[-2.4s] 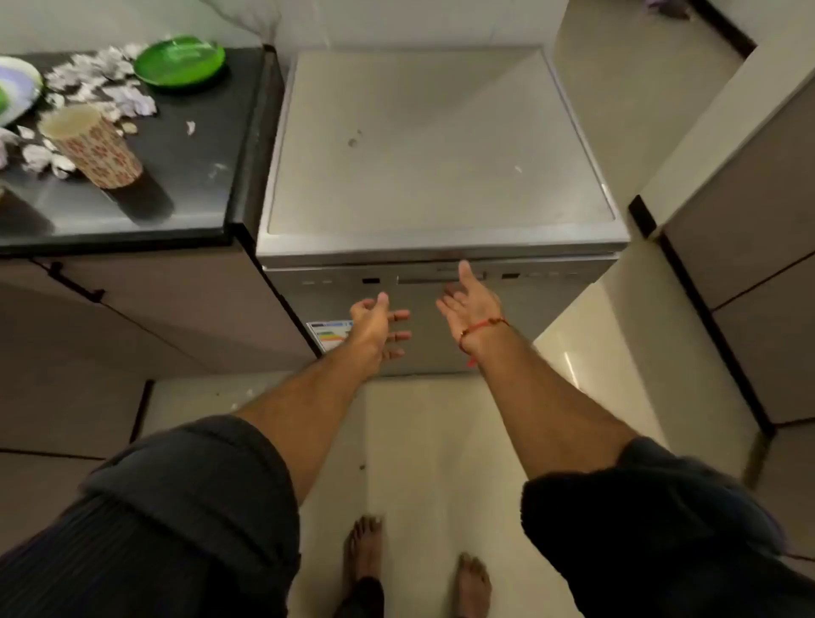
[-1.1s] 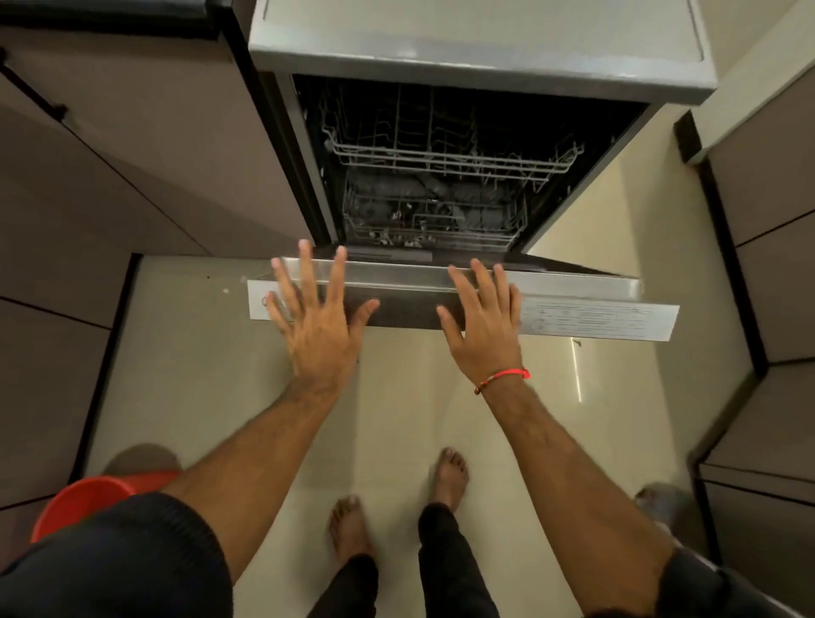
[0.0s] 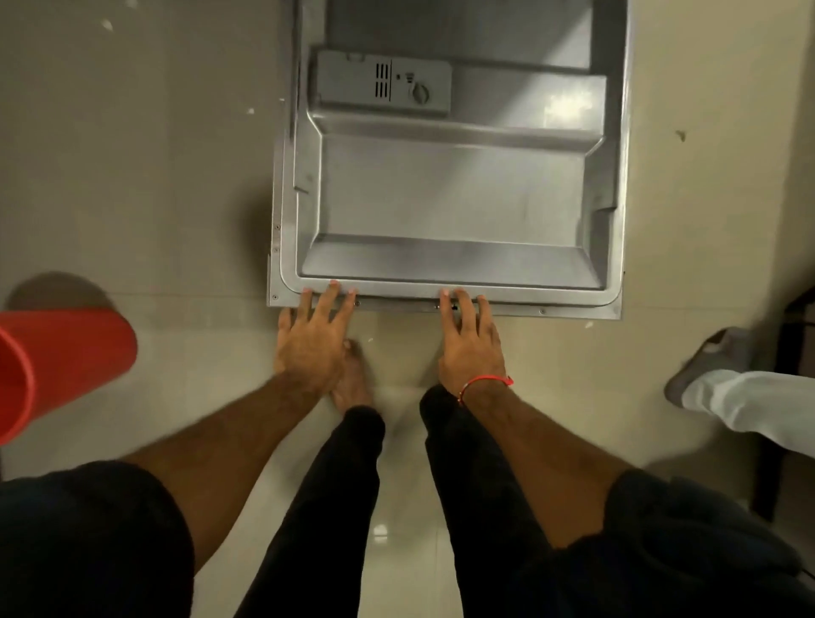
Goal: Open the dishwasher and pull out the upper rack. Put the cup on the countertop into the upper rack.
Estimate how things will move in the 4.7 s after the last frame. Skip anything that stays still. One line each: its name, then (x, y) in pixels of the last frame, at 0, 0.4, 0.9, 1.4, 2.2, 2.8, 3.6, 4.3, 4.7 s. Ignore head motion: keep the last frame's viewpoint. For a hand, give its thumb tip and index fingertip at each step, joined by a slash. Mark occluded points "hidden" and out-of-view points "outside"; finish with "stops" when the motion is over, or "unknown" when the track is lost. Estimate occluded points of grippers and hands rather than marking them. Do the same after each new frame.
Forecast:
left hand: (339, 335)/(348, 281) (350, 338)/(349, 295) (380, 122)/(353, 109) outside outside outside (424, 76)/(412, 80) unknown
right hand: (456, 350)/(452, 292) (455, 347)/(444, 298) (478, 105)/(479, 112) outside outside outside (707, 85)/(692, 104) outside/(761, 14) unknown

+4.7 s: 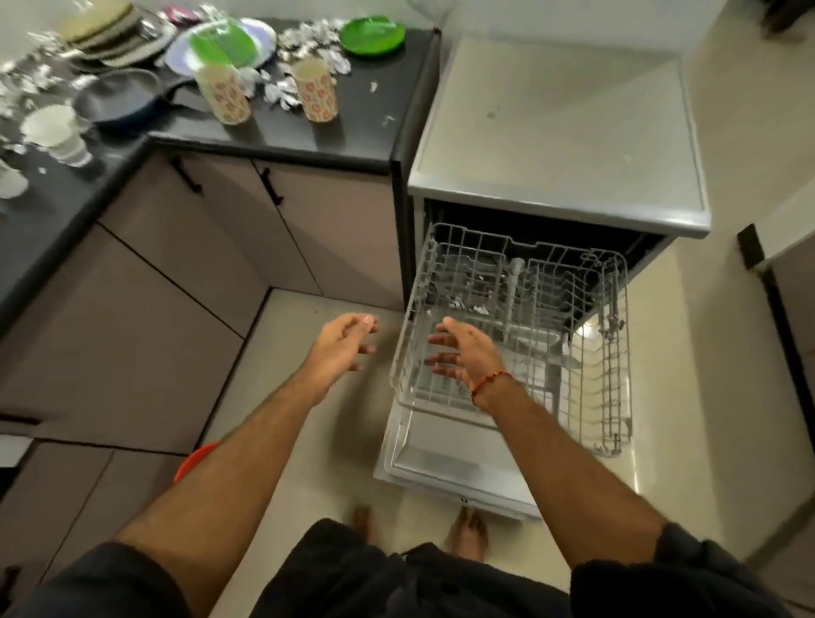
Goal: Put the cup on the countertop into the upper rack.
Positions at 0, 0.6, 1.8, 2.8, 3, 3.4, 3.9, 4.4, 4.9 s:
cream mug with red flowers: (316, 90) (316, 90) (289, 79) (433, 317) (429, 335) (428, 336) (425, 329) stops
cream mug with red flowers: (224, 94) (224, 94) (224, 94) (224, 94) (224, 94) (224, 94) (224, 94) (224, 86) (295, 120)
left hand: (364, 315)/(374, 318) (179, 204)/(189, 200) (259, 75)/(268, 73) (411, 251)/(416, 260) (413, 261)/(418, 269) (409, 265)/(415, 272) (337, 173)/(347, 164) (240, 90)/(209, 64) (289, 84)/(296, 92)
right hand: (441, 318)/(432, 330) (264, 196)/(260, 198) (274, 101)/(300, 68) (414, 328)/(447, 310) (412, 349)/(436, 324) (413, 357)/(442, 323) (359, 196)/(362, 185) (269, 127)/(266, 118) (290, 157)/(325, 122)

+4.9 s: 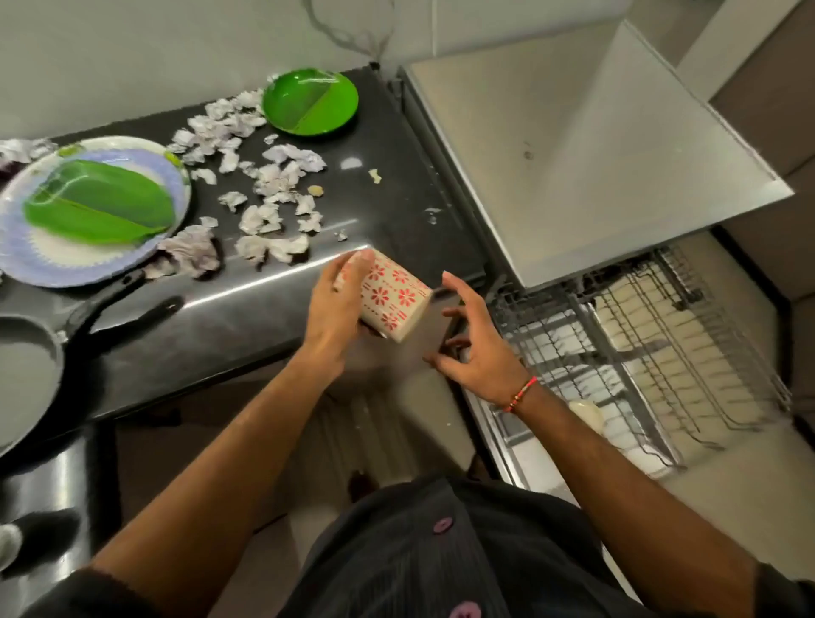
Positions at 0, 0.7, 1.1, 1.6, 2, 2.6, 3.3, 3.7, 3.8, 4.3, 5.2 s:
cream mug with red flowers: (385, 294) (609, 360) (554, 374) (555, 368) stops
black frying pan: (15, 382) (15, 382) (15, 382) (15, 382) (15, 382) (15, 382) outside (79, 284) (105, 264) (47, 382) (56, 360)
left hand: (372, 257)/(368, 257) (596, 326)/(574, 335) (591, 340)/(578, 337) (571, 337)/(565, 334) (481, 316)/(478, 301) (94, 416)/(69, 405) (44, 409)/(54, 410) (129, 343)/(121, 334) (144, 330)/(131, 322) (97, 415)/(88, 417) (4, 523)/outside
right hand: (425, 355)/(444, 281) (599, 379)/(623, 343) (559, 395)/(570, 357) (574, 383)/(573, 341) (507, 325)/(489, 316) (188, 368)/(178, 344) (202, 348)/(189, 340) (276, 312)/(266, 301) (285, 300)/(277, 287) (228, 334)/(218, 327) (82, 424)/(64, 421)

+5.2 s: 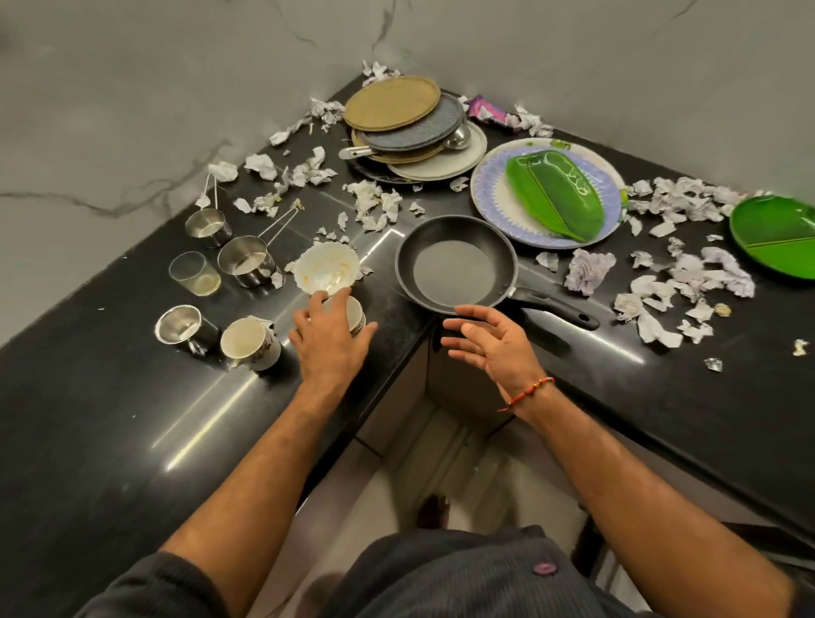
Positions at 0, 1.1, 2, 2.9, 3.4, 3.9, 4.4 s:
small white ribbed cup: (349, 315) outside outside outside hidden hidden hidden
white patterned mug: (250, 344) (250, 344) (250, 344) (250, 344) (250, 344) (252, 337) (544, 456)
left hand: (372, 327)/(345, 294) outside outside (791, 584)/(793, 568) (398, 383)/(395, 361) (280, 348)/(247, 318) (560, 408)/(557, 446)
right hand: (464, 326)/(458, 313) outside outside (795, 588)/(784, 571) (453, 381)/(448, 366) (378, 367)/(371, 358) (525, 480)/(555, 419)

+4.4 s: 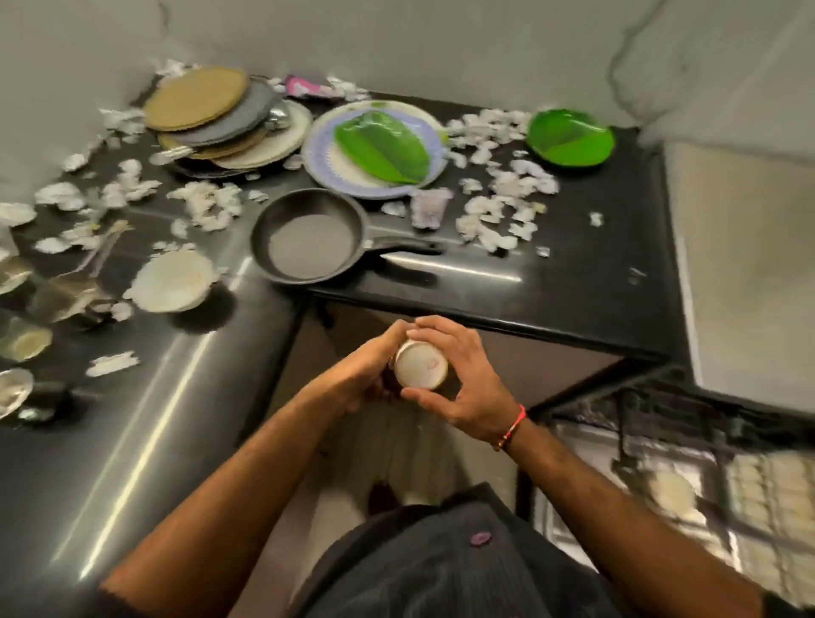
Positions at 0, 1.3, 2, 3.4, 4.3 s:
white patterned mug: (419, 366) (759, 520) (734, 521) hidden (718, 519)
small steel cup: (23, 396) hidden hidden (1, 397) (618, 423)
left hand: (417, 320)/(428, 354) (761, 461)/(734, 465) (738, 437)/(712, 439) (56, 385)/outside (630, 386)/(614, 434)
right hand: (404, 389)/(412, 329) (725, 519)/(762, 517) (716, 524)/(746, 513) (249, 340)/(239, 343) (603, 438)/(635, 394)

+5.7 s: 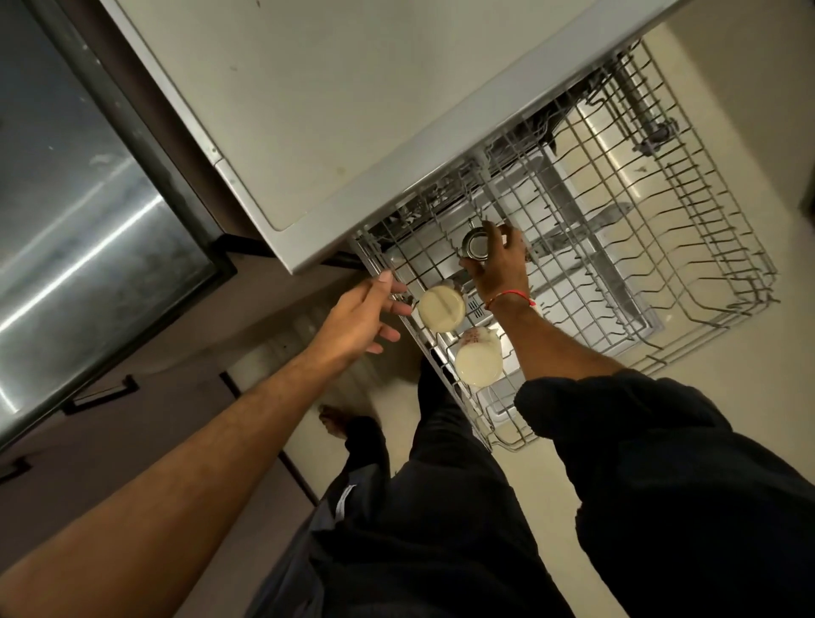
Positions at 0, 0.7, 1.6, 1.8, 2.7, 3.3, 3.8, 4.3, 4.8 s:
clear drinking glass: outside outside outside outside outside (97, 508) (480, 252) (458, 209) (452, 217)
left hand: (386, 271)/(406, 288) (259, 339)/(288, 331) outside outside outside (63, 466)/(140, 467) (409, 272)/(415, 266) (413, 261)/(424, 265) (368, 286)/(382, 282)
right hand: (467, 265)/(491, 225) (432, 313)/(416, 298) outside outside outside (96, 535)/(90, 469) (451, 265)/(482, 226) (450, 232)/(459, 186) (459, 256)/(440, 250)

